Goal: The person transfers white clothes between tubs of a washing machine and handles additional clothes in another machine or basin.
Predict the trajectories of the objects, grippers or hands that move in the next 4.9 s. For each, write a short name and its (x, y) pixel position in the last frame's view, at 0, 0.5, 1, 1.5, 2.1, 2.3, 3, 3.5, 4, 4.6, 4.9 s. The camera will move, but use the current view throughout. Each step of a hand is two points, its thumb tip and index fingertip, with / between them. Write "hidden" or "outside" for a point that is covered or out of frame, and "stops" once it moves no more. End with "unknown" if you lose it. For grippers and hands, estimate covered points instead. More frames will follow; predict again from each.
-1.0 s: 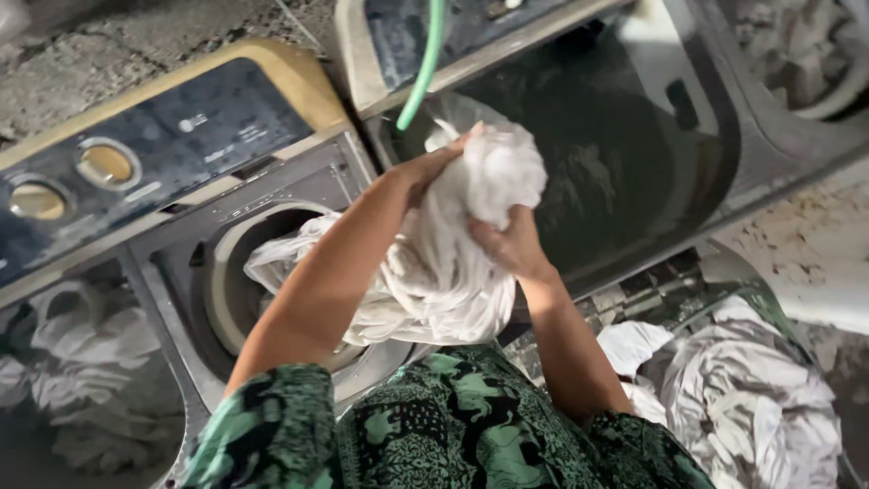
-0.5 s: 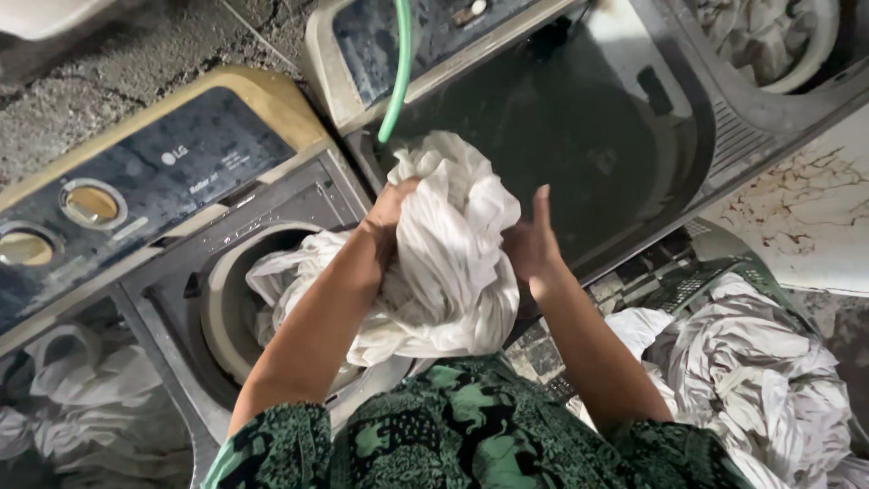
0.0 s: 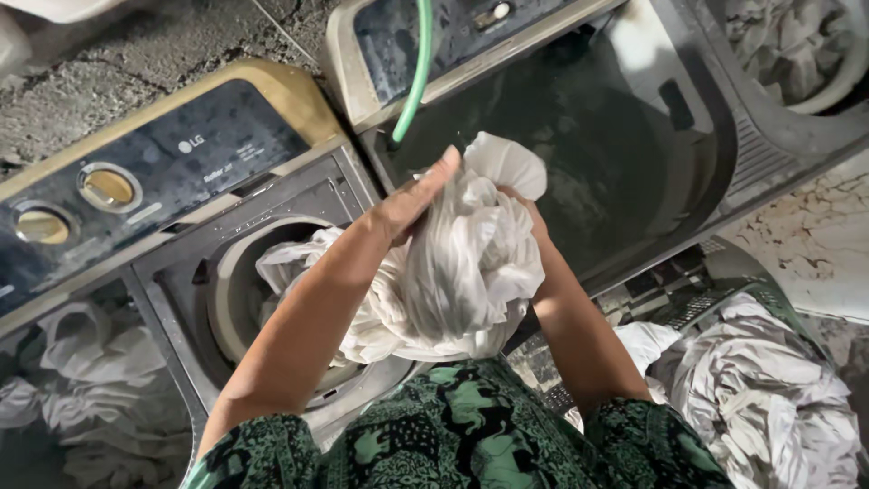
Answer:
wet white cloth bundle: (445, 261) (438, 260) (447, 260) (446, 271) (442, 259) (439, 270) (162, 325) (234, 335) (257, 318) (172, 314) (172, 314)
left hand: (450, 170)/(462, 185) (462, 149)/(467, 147) (467, 145)/(480, 146) (465, 164)/(481, 152) (451, 161)/(437, 139) (378, 302)/(328, 239) (72, 372)/(71, 369) (244, 381)/(229, 351) (266, 366)/(259, 347) (267, 362)/(264, 326) (308, 448)/(316, 430)
right hand: (511, 182)/(476, 179) (456, 179)/(449, 170) (527, 160)/(468, 156) (502, 159)/(483, 166) (503, 180)/(500, 172) (519, 214)/(514, 206) (232, 268)/(265, 200) (306, 335)/(306, 294) (311, 310)/(317, 300) (253, 347)/(257, 319) (327, 429)/(341, 406)

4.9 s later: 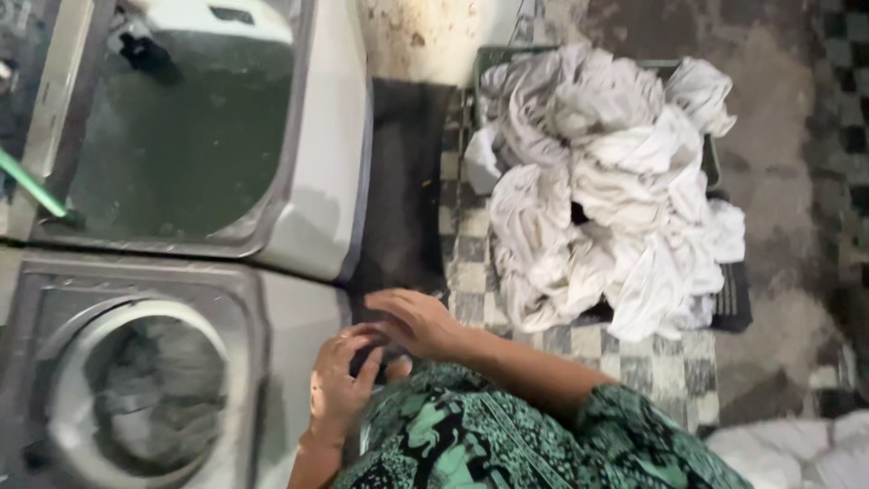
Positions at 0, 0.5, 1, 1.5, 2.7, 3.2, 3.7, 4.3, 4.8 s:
left hand: (384, 351)/(374, 334) (545, 357)/(533, 351) (567, 363)/(555, 328) (565, 358)/(555, 330) (546, 348)/(534, 318) (552, 342)/(536, 306) (485, 383)/(467, 350) (435, 403)/(411, 376) (304, 309)/(268, 291)
right hand: (381, 326)/(373, 300) (570, 325)/(572, 300) (564, 349)/(564, 310) (560, 345)/(554, 312) (542, 320)/(532, 300) (548, 334)/(529, 311) (481, 403)/(466, 380) (427, 385)/(410, 371) (182, 80)/(184, 73)

